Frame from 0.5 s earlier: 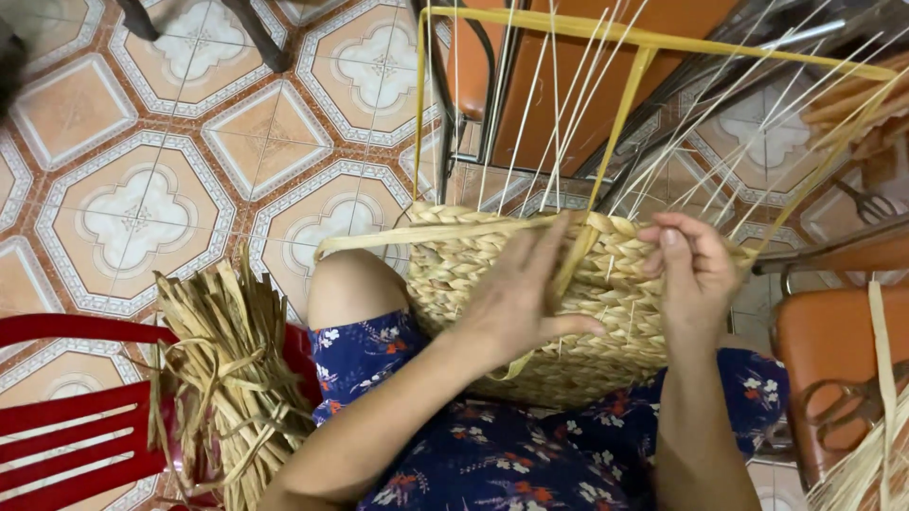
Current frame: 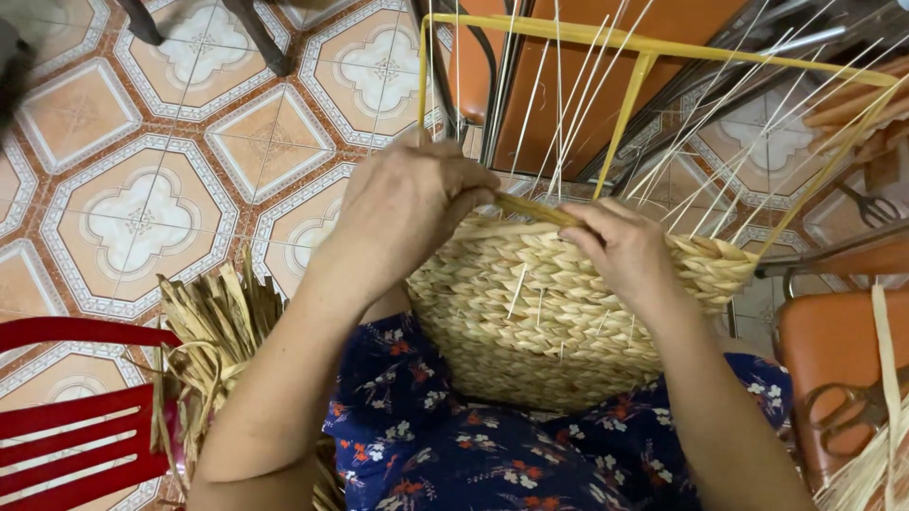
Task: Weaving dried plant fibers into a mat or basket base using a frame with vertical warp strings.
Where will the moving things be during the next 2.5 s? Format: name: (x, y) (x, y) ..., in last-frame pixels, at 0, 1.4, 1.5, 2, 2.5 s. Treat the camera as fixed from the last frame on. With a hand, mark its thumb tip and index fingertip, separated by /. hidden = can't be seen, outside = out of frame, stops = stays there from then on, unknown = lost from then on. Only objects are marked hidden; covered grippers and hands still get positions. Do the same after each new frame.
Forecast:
flat dried fiber strand: (528, 209) (519, 222) (519, 223) (532, 228) (481, 129)
left hand: (497, 200)/(489, 184) (486, 223)/(480, 212) (481, 225)/(473, 221) (535, 229)/(520, 214) (534, 216)/(524, 225)
right hand: (562, 230)/(560, 209) (568, 207)/(571, 208) (570, 206)/(574, 207) (539, 230)/(543, 214) (556, 206)/(553, 205)

